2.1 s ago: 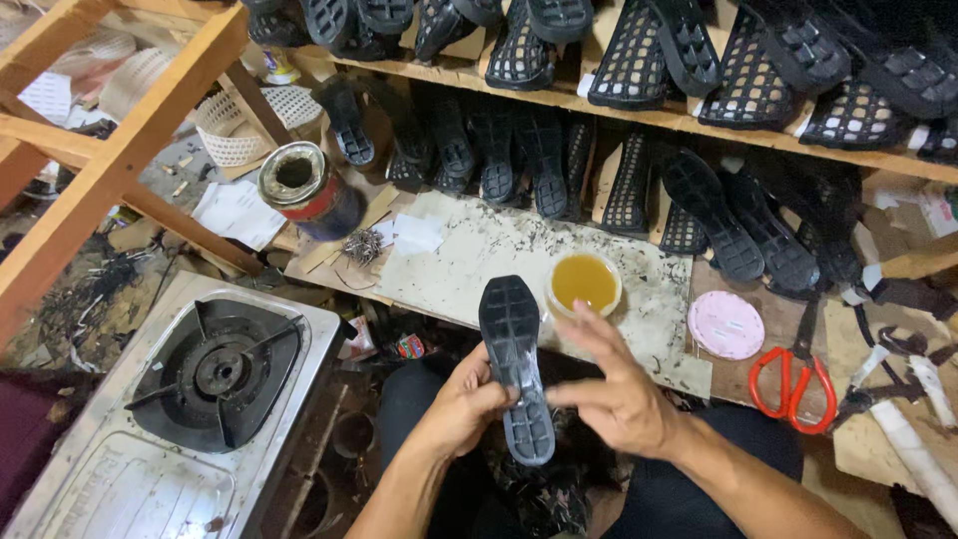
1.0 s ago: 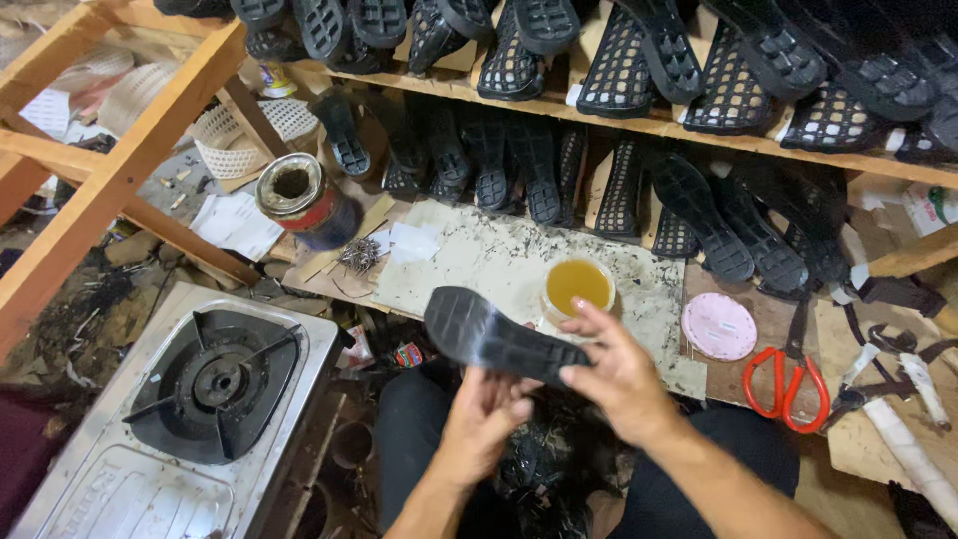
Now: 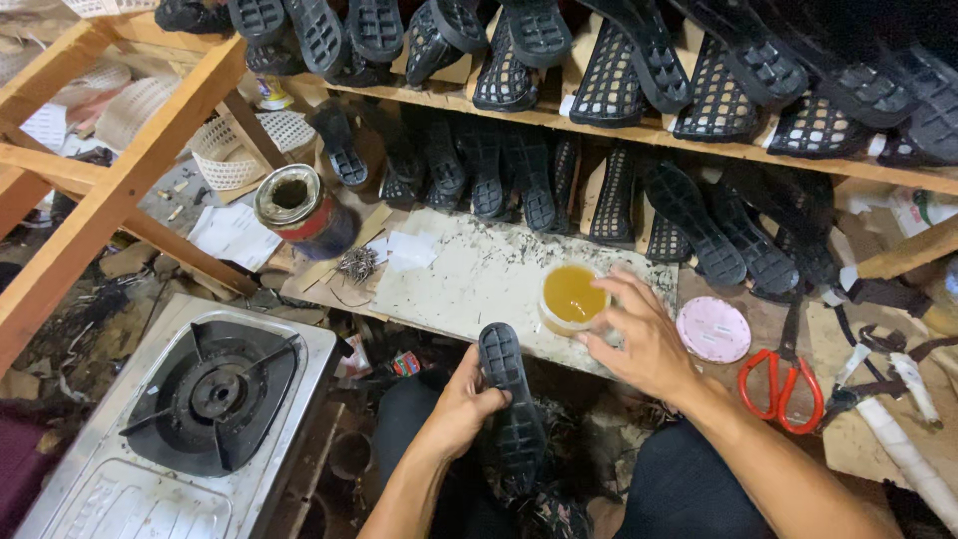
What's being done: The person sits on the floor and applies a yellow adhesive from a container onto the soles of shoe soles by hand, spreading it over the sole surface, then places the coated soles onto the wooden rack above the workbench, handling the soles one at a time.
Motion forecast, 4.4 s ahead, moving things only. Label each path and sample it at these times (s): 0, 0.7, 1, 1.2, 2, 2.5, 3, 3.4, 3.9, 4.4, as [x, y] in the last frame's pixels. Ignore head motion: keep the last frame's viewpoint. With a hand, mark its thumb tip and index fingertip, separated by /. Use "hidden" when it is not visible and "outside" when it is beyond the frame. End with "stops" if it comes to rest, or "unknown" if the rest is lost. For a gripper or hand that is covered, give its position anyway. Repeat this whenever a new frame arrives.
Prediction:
black rubber shoe sole: [512, 404] [539, 388] [524, 381] [520, 387] [535, 369] [525, 351] [501, 312] [503, 305] [523, 388] [611, 158]
left hand: [506, 399]/[509, 348] [544, 384]/[548, 330] [521, 365]/[521, 324] [516, 371]/[517, 331] [538, 364]/[543, 316] [534, 354]/[534, 304] [516, 321]/[502, 270] [507, 308]/[501, 258] [489, 371]/[521, 329] [455, 307]/[451, 290]
right hand: [581, 345]/[589, 328] [585, 369]/[550, 350] [595, 323]/[576, 310] [583, 332]/[584, 289] [579, 342]/[548, 320] [575, 339]/[544, 322] [561, 334]/[535, 319] [540, 328]/[519, 316] [572, 316]/[532, 279] [580, 160]/[621, 125]

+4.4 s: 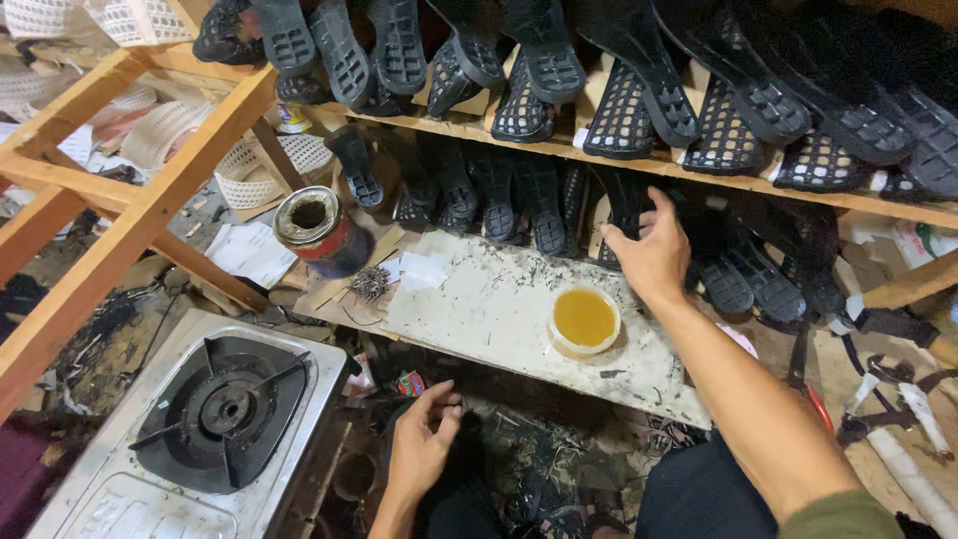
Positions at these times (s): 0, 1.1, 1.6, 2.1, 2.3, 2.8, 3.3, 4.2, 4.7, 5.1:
black rubber shoe sole: [626, 207] [591, 236] stops
black rubber shoe sole: [716, 269] [658, 228] [500, 364] [500, 404] [518, 431] [531, 428] [516, 425] [536, 412] [530, 404] [501, 368]
left hand: [455, 412]/[450, 386] [460, 344]/[465, 327] [500, 371]/[499, 351] [501, 397]/[510, 382] [523, 419]/[533, 394] [537, 419]/[544, 387] [513, 403]/[528, 400] [547, 442]/[548, 396] [537, 429]/[539, 379] [525, 401]/[509, 360]
right hand: [604, 232]/[653, 190] [643, 258]/[652, 223] [561, 402]/[561, 374] [582, 363]/[596, 354] [589, 392]/[578, 379] [591, 410]/[566, 402] [593, 371]/[593, 338] [594, 443]/[566, 443] [584, 432]/[561, 431] [568, 439]/[560, 421]

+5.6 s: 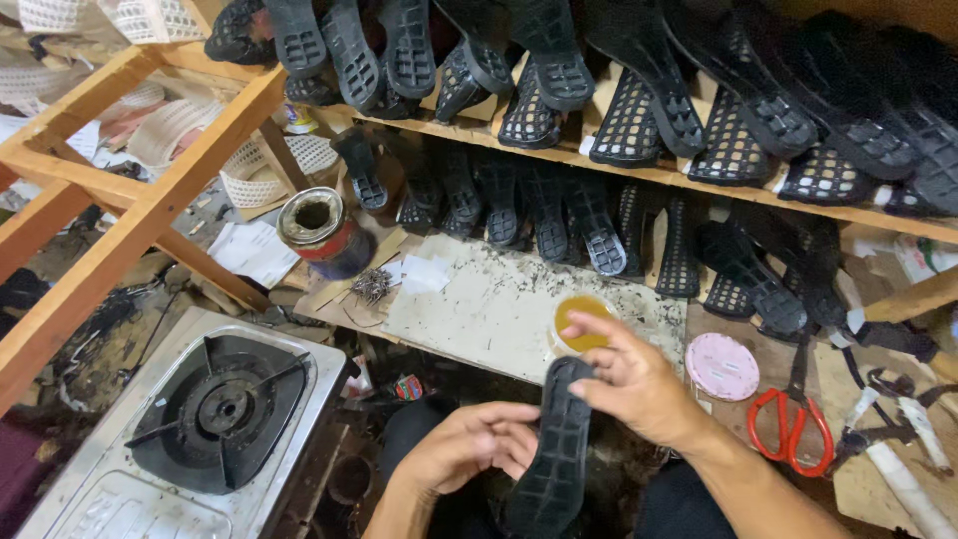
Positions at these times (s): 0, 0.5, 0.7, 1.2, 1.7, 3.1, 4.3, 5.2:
black rubber shoe sole: [554, 449] [512, 418] [514, 416] [541, 433] [538, 423] [535, 408] [541, 407] [504, 351]
left hand: [491, 440]/[532, 418] [499, 431]/[503, 381] [513, 424]/[515, 385] [539, 429]/[547, 381] [539, 419]/[544, 373] [537, 427]/[536, 375] [537, 433]/[551, 380] [518, 382]/[504, 329]
right hand: [581, 391]/[573, 320] [579, 364]/[587, 329] [587, 365]/[599, 361] [592, 387]/[560, 358] [586, 394]/[556, 378] [566, 404]/[558, 361] [585, 415]/[552, 390] [563, 408]/[545, 398]

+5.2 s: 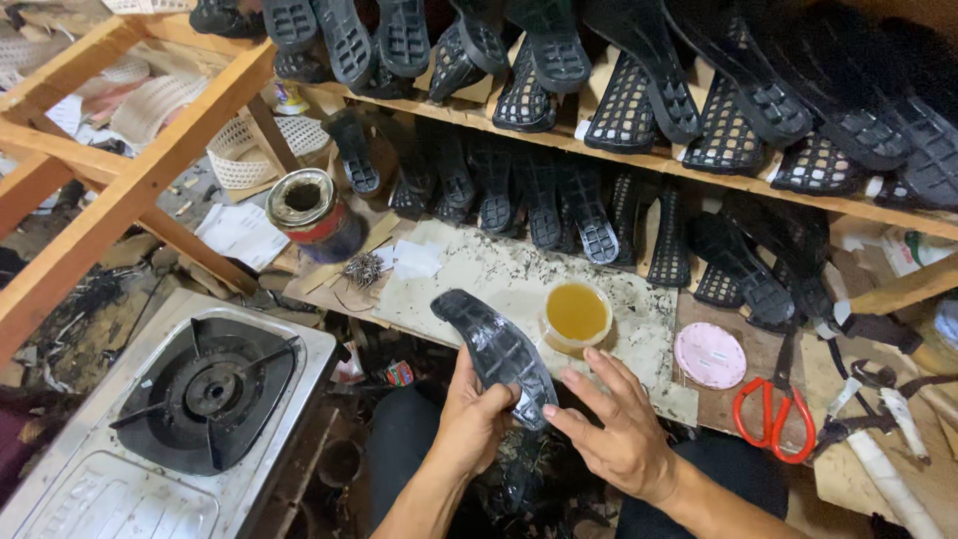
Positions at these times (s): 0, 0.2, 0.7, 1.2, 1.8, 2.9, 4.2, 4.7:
black rubber shoe sole: [498, 353] [497, 354] [528, 439] [514, 388] [629, 225] stops
black rubber shoe sole: [745, 269] [745, 269] [745, 269] [745, 269] [745, 269] [530, 377] [521, 421] [487, 383]
left hand: [515, 388]/[498, 327] [513, 386]/[491, 326] [507, 482]/[541, 410] [450, 414]/[449, 350] [434, 390]/[433, 360] [486, 374]/[519, 356] [512, 410]/[523, 380] [476, 368]/[485, 343]
right hand: [566, 420]/[546, 409] [552, 428]/[531, 419] [588, 405]/[549, 372] [589, 396]/[565, 333] [626, 255]/[657, 205] [557, 433]/[559, 389] [572, 393]/[544, 371] [540, 429]/[521, 410]

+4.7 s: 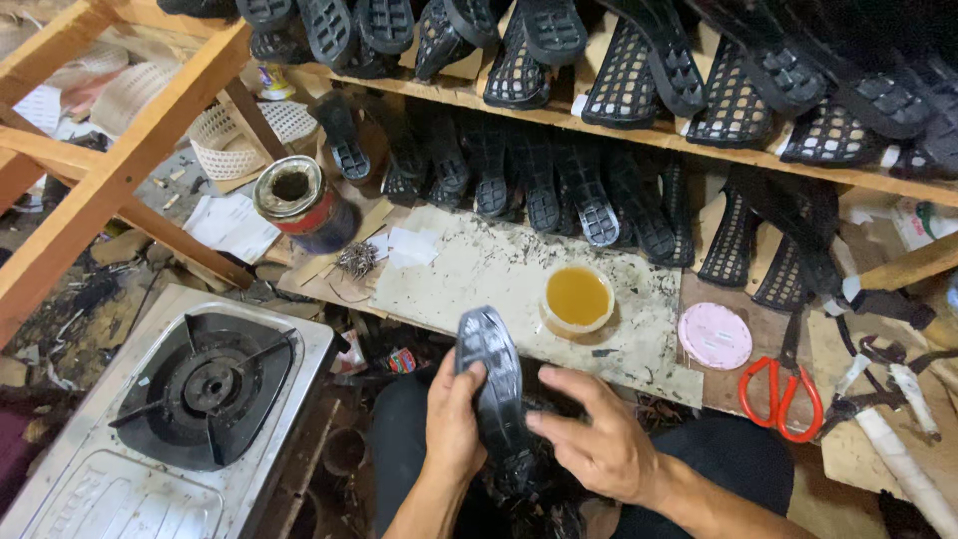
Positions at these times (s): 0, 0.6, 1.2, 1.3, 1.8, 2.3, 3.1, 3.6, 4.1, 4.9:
black rubber shoe sole: [495, 392] [497, 392] [515, 384] [507, 383] [507, 385] [481, 347] [515, 399] [506, 402] [523, 417] [492, 401]
left hand: [482, 367]/[490, 339] [487, 394]/[498, 371] [516, 417]/[516, 358] [509, 406]/[513, 358] [513, 403]/[514, 348] [503, 370]/[486, 327] [523, 417]/[523, 369] [502, 398]/[513, 353] [517, 421]/[541, 367] [480, 386]/[483, 364]
right hand: [554, 434]/[533, 414] [571, 348]/[581, 303] [563, 416]/[527, 400] [565, 423]/[536, 427] [573, 412]/[539, 400] [546, 420]/[537, 393] [546, 340]/[554, 301] [575, 353]/[577, 339] [574, 365]/[534, 340] [572, 343]/[576, 299]

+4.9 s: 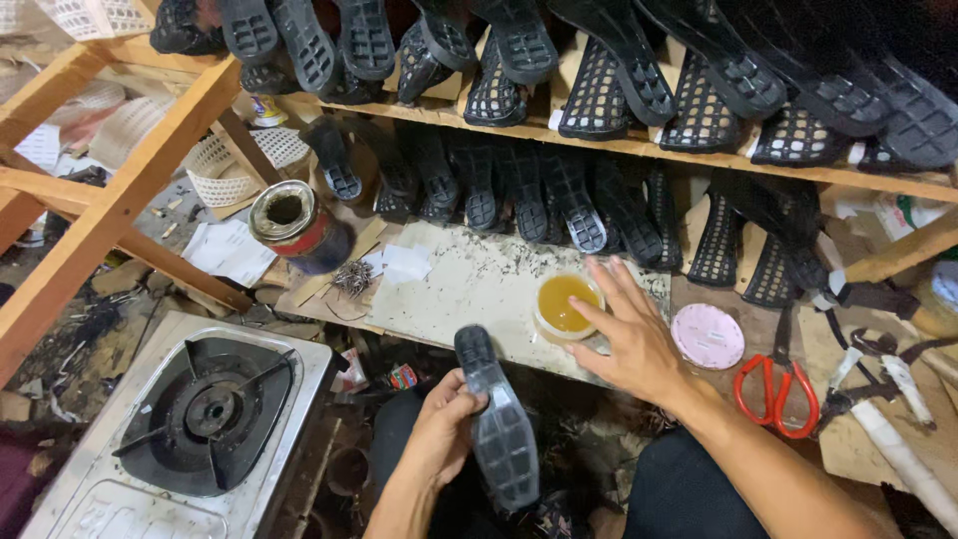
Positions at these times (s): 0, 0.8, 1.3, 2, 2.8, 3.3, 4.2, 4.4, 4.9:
black rubber shoe sole: [497, 415] [511, 387] [520, 402] [504, 364] [539, 464] [546, 396] [664, 209] [655, 214] [655, 214]
left hand: [484, 399]/[485, 377] [506, 390]/[499, 344] [519, 427]/[528, 361] [511, 390]/[497, 336] [489, 529]/[537, 496] [466, 431]/[487, 380] [434, 389]/[438, 361] [434, 388]/[437, 360] [455, 398]/[459, 367]
right hand: [574, 351]/[575, 306] [566, 428]/[548, 387] [573, 398]/[537, 381] [562, 429]/[532, 422] [589, 459]/[536, 389] [617, 394]/[586, 304] [658, 235]/[686, 190] [686, 242]/[709, 203] [755, 258]/[784, 208]

